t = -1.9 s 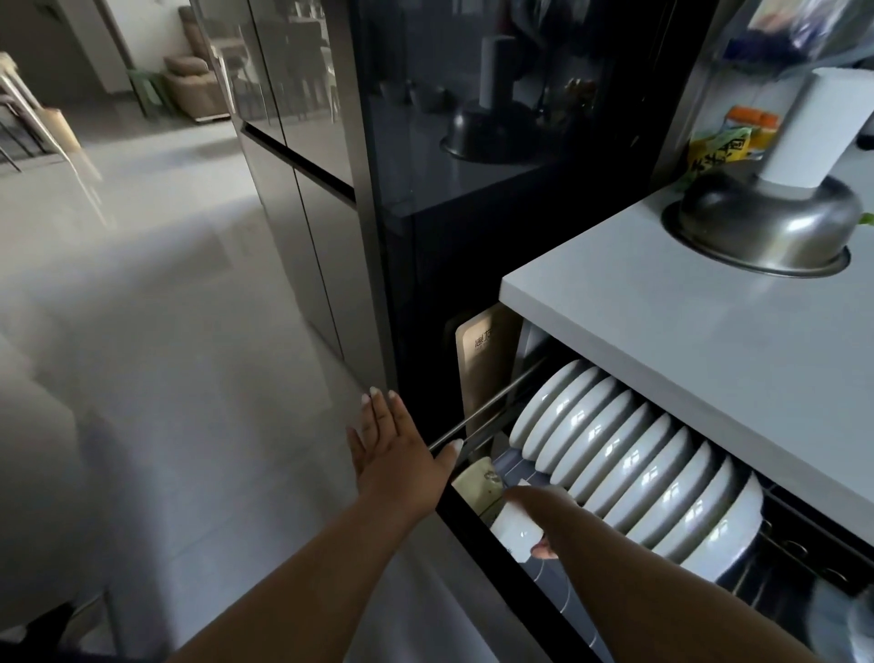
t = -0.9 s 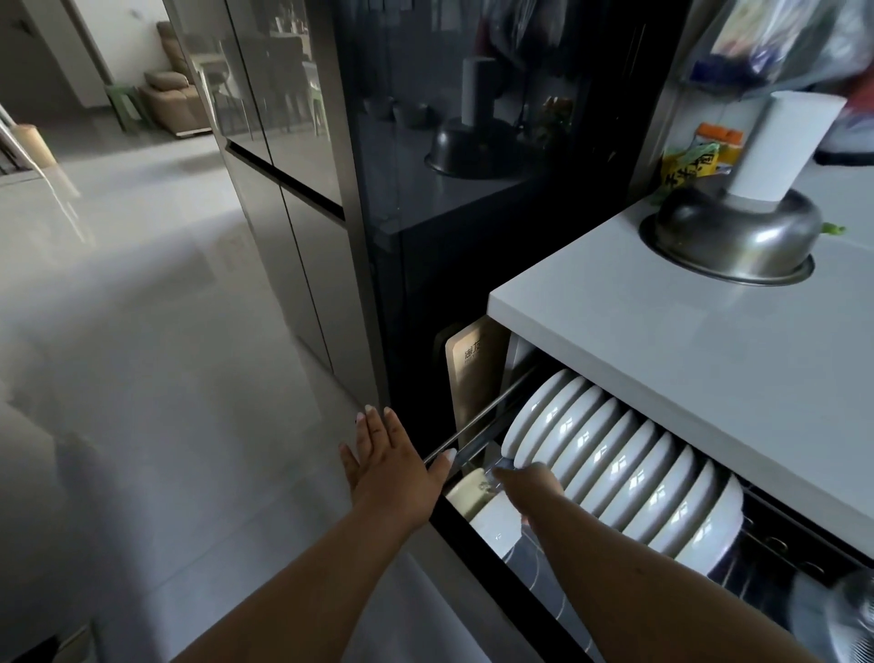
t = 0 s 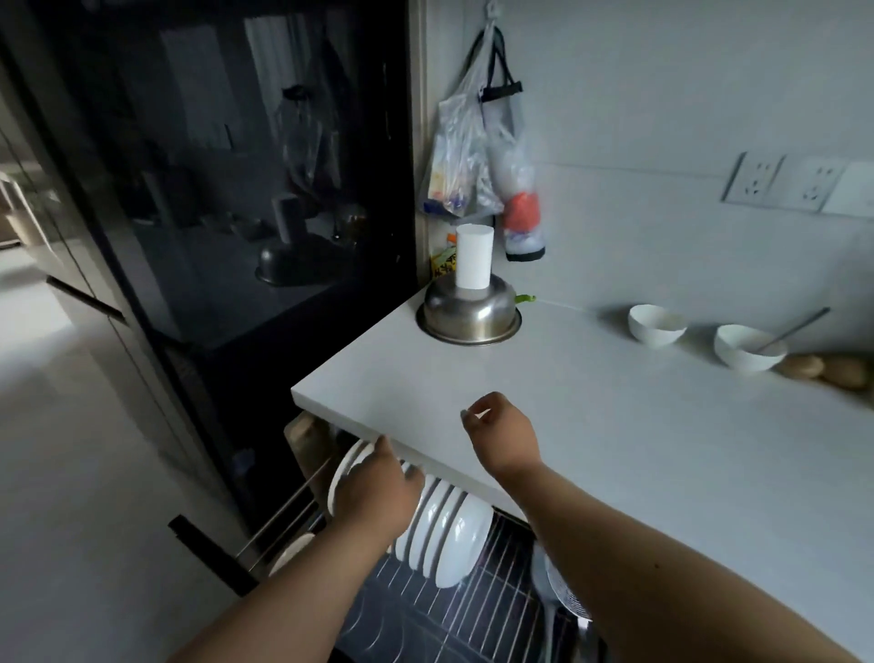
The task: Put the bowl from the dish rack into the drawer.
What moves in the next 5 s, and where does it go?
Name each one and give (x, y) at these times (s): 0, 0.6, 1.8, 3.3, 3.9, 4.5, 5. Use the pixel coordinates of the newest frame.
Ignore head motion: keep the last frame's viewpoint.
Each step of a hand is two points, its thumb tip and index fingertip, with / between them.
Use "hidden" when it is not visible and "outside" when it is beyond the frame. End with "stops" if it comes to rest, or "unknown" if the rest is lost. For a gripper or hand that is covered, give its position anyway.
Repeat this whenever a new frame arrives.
left hand: (418, 457)/(382, 423) (656, 541)/(599, 474) unknown
right hand: (467, 409)/(474, 409) (746, 495)/(750, 498) unknown

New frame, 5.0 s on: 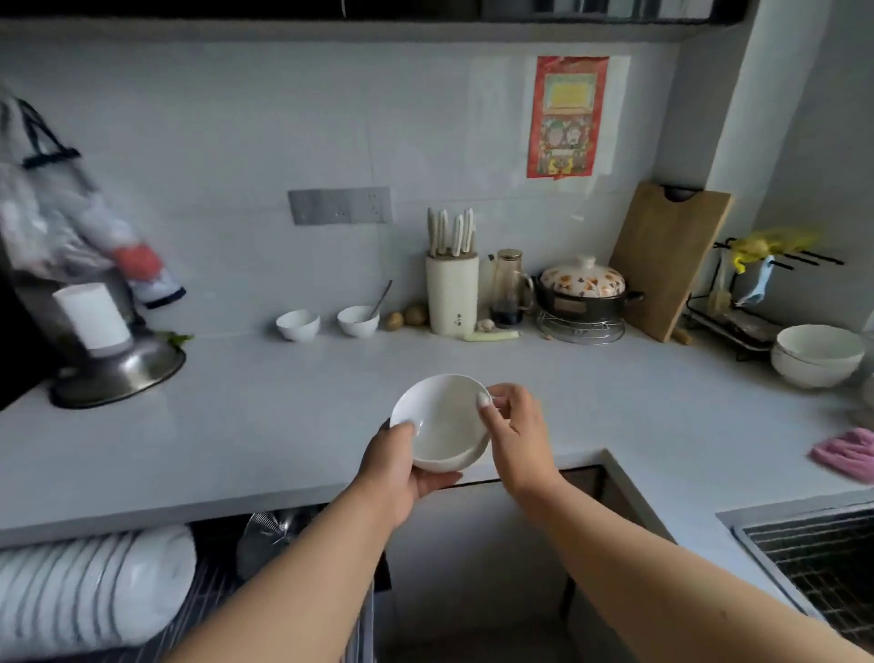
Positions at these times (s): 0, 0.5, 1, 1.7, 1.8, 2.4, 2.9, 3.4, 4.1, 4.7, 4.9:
small white bowl: (442, 422) (74, 537) outside outside outside outside outside outside outside outside hidden
left hand: (416, 424)/(421, 419) (66, 521)/(94, 529) outside outside outside outside outside outside outside (106, 520)/(65, 471) (240, 479)/(218, 439)
right hand: (476, 395)/(481, 396) (174, 479)/(162, 506) outside outside outside outside outside outside outside (186, 456)/(201, 445) (308, 422)/(317, 415)

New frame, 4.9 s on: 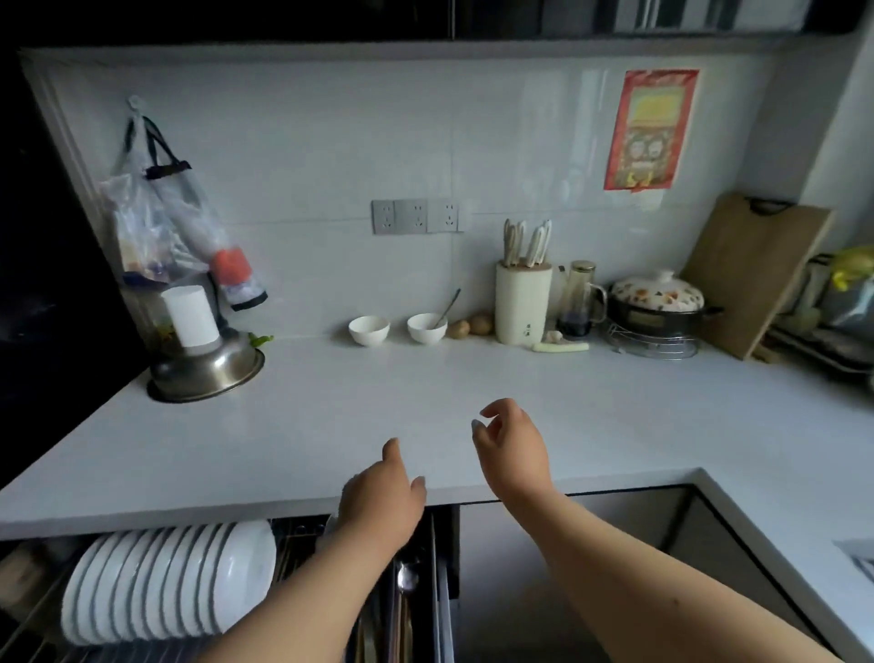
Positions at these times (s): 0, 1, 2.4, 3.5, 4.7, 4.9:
small white bowl: hidden outside outside outside (554, 449) (468, 468)
left hand: (416, 466)/(390, 427) (814, 464)/(787, 437) outside outside (507, 456)/(507, 453) (422, 471)/(422, 474)
right hand: (479, 418)/(483, 413) outside outside outside (575, 414)/(580, 434) (490, 439)/(483, 465)

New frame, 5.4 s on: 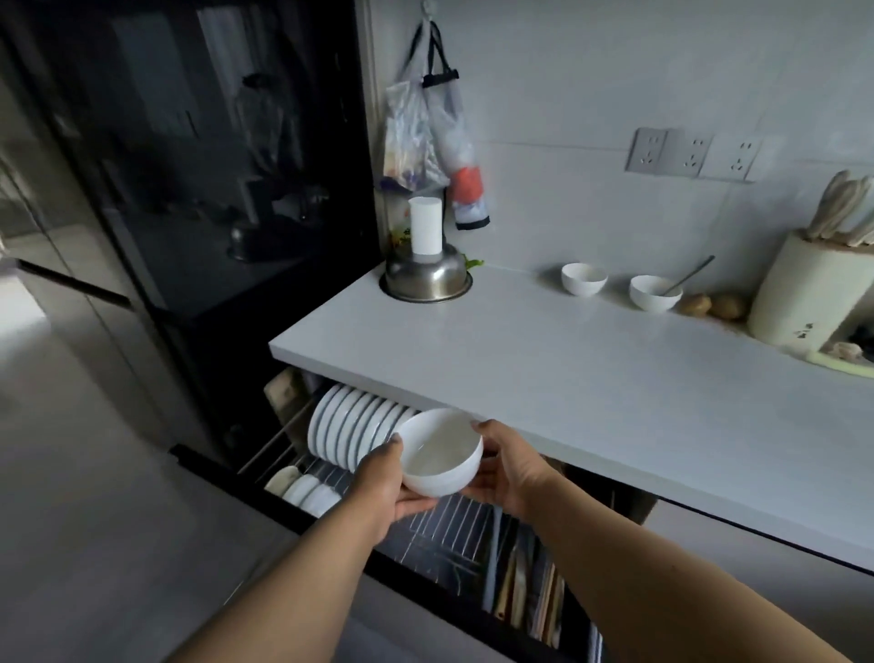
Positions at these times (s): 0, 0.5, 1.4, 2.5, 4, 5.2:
small white bowl: (438, 451) (382, 465) (346, 512) (319, 516) hidden hidden
left hand: (400, 437)/(404, 451) (287, 444)/(299, 459) (258, 462)/(216, 444) (251, 460)/(215, 443) (410, 389)/(378, 349) outside
right hand: (471, 429)/(459, 454) (400, 438)/(410, 457) (336, 483)/(357, 493) (313, 489)/(329, 498) (504, 385)/(514, 383) outside

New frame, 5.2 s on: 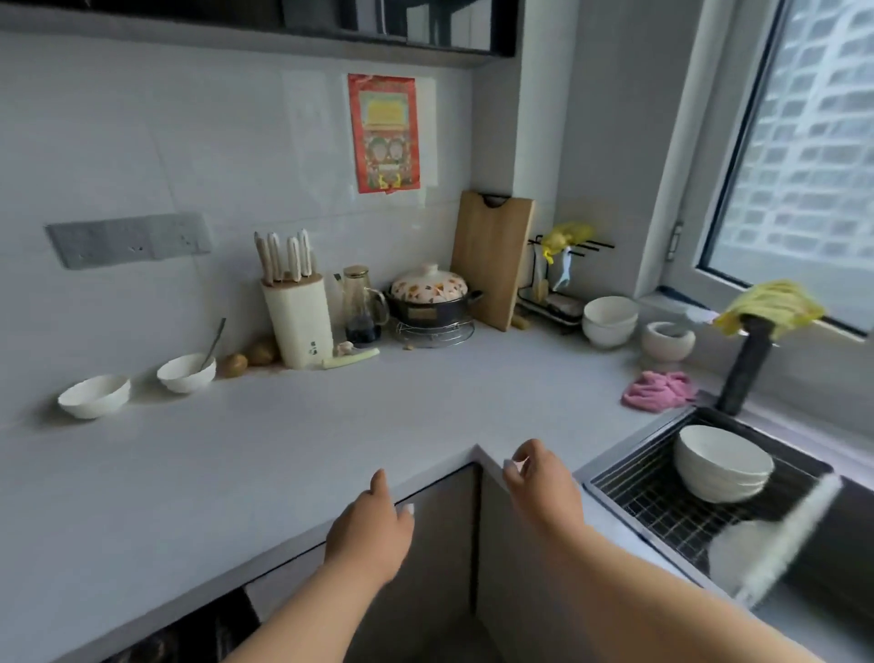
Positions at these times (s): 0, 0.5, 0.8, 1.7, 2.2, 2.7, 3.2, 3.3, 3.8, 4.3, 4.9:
larger white bowl: (724, 457) (724, 457) (724, 457) (743, 456) (756, 437) (651, 399) (444, 432) (408, 444) (149, 584) outside outside
left hand: (406, 494)/(379, 462) (591, 467)/(566, 435) (625, 467)/(596, 431) (632, 472)/(603, 428) (627, 475)/(600, 433) (589, 412)/(571, 419) (425, 438)/(439, 446) (388, 452)/(405, 458) (88, 608)/(129, 603) outside outside
right hand: (509, 458)/(517, 459) (690, 470)/(698, 479) (732, 468)/(740, 476) (741, 483)/(734, 479) (754, 456)/(746, 453) (654, 433)/(655, 439) (468, 459)/(475, 467) (433, 457)/(439, 462) (224, 515)/(224, 548) outside outside

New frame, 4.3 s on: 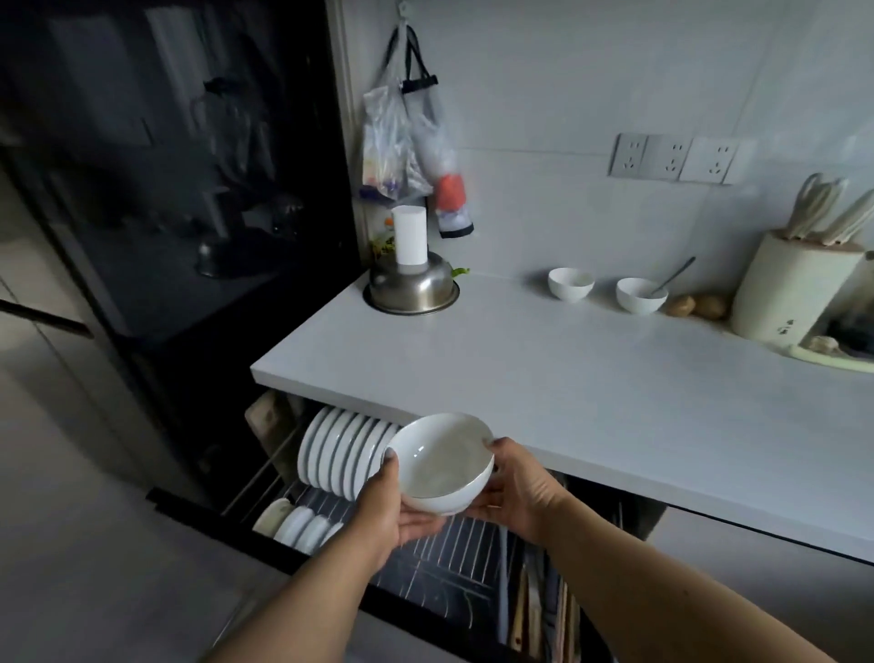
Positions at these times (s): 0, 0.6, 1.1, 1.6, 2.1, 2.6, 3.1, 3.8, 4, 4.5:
larger white bowl: (440, 463) (376, 502) (359, 535) (351, 552) (336, 560) (343, 562) (350, 552) stops
left hand: (392, 448)/(406, 473) (281, 490)/(233, 494) (263, 500)/(202, 502) (259, 498)/(201, 492) (257, 499)/(201, 491) (255, 500)/(200, 492) (254, 494)/(209, 487) (347, 470)/(328, 457) (409, 457)/(391, 437) (646, 483)/(621, 454)
right hand: (478, 447)/(465, 464) (389, 475)/(402, 492) (353, 512)/(378, 525) (342, 533)/(363, 541) (327, 535)/(358, 552) (334, 532)/(358, 540) (297, 457)/(310, 465) (409, 428)/(420, 423) (478, 427)/(489, 425) (760, 458)/(765, 455)

